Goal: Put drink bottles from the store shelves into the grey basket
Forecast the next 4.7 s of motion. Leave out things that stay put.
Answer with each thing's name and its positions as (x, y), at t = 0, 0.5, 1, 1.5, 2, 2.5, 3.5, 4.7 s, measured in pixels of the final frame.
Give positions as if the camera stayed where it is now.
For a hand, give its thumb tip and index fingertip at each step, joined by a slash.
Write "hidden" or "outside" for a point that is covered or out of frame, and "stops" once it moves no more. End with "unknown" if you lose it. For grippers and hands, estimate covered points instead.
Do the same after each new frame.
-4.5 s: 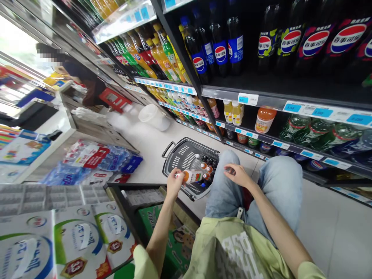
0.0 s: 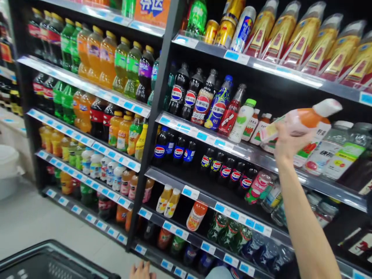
carrot juice bottle with white cap: (298, 126) (190, 246) (190, 255) (185, 259) (187, 258) (183, 256) (179, 264) (177, 267)
right hand: (276, 122)/(303, 117) (194, 230)/(192, 227) (195, 233)/(188, 241) (190, 238)/(191, 246) (191, 241)/(192, 247) (194, 237)/(187, 241) (187, 236)/(183, 238) (188, 237)/(184, 239)

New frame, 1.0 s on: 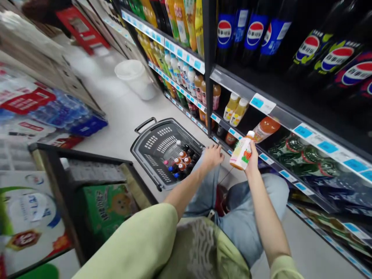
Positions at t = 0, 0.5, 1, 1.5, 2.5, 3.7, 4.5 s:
carrot juice bottle with white cap: (243, 151) (238, 151) (240, 152) (237, 149) (233, 152) stops
left hand: (222, 154)/(220, 149) (231, 164)/(231, 149) (236, 170)/(233, 150) (233, 168)/(230, 147) (230, 171)/(228, 153) (225, 166)/(226, 154) (225, 166)/(225, 149)
right hand: (251, 139)/(243, 142) (245, 141)/(245, 146) (245, 143)/(246, 147) (249, 141)/(242, 142) (243, 138)/(238, 138) stops

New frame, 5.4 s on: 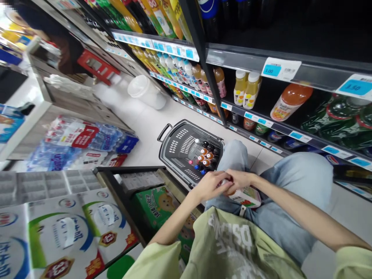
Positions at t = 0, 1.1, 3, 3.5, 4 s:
carrot juice bottle with white cap: (241, 195) (215, 184) (198, 147) stops
left hand: (231, 183)/(231, 182) (204, 177)/(197, 177) (202, 145)/(202, 142) (222, 171)/(224, 158) (230, 157)/(227, 144)
right hand: (226, 194)/(230, 191) (213, 169)/(211, 176) (229, 157)/(214, 160) (217, 171)/(211, 168) (233, 154)/(227, 149)

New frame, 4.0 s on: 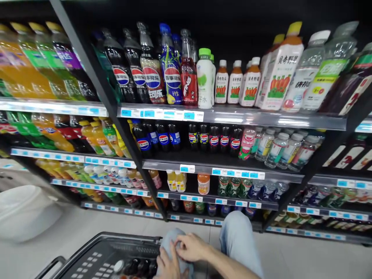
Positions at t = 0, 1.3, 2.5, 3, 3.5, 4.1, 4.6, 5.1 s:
Pepsi bottle with black and pink label: (214, 139) (214, 138) hidden (200, 213) (198, 217) (199, 217) stops
left hand: (179, 264)/(172, 244) (179, 233)/(178, 229) (183, 234)/(180, 229) (197, 245)/(193, 230) (200, 247)/(193, 223) (200, 245)/(193, 223) (199, 249)/(194, 226) (198, 247)/(194, 227)
right hand: (180, 252)/(172, 249) (208, 145)/(220, 136) unknown

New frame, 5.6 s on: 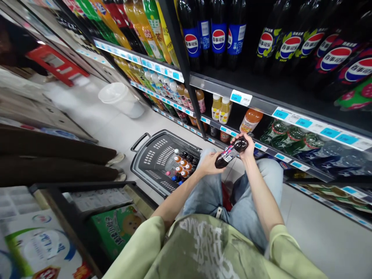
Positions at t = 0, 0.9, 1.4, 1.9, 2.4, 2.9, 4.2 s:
Pepsi bottle with black and pink label: (232, 152) (237, 160) (233, 177) (229, 194) (197, 218) (116, 220) (175, 178)
grey shopping basket: (166, 164) (168, 167) (167, 169) (166, 171) (151, 188) (165, 171) (176, 173)
left hand: (224, 168)/(225, 152) (203, 191)/(208, 187) unknown
right hand: (246, 131)/(242, 137) (229, 160)/(236, 152) unknown

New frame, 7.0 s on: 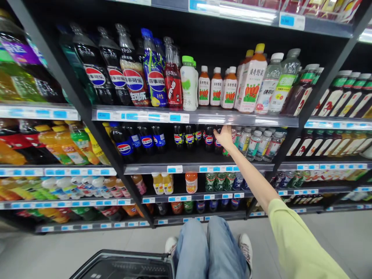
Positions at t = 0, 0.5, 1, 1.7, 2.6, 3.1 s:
Pepsi bottle with black and pink label: (219, 139) (217, 138) (224, 161) (219, 251) (226, 250) (225, 249)
right hand: (216, 131)/(220, 123) (212, 136)/(219, 127) (213, 159)/(219, 153) (216, 227)/(218, 227) (232, 222)/(232, 227) (230, 221)/(230, 225)

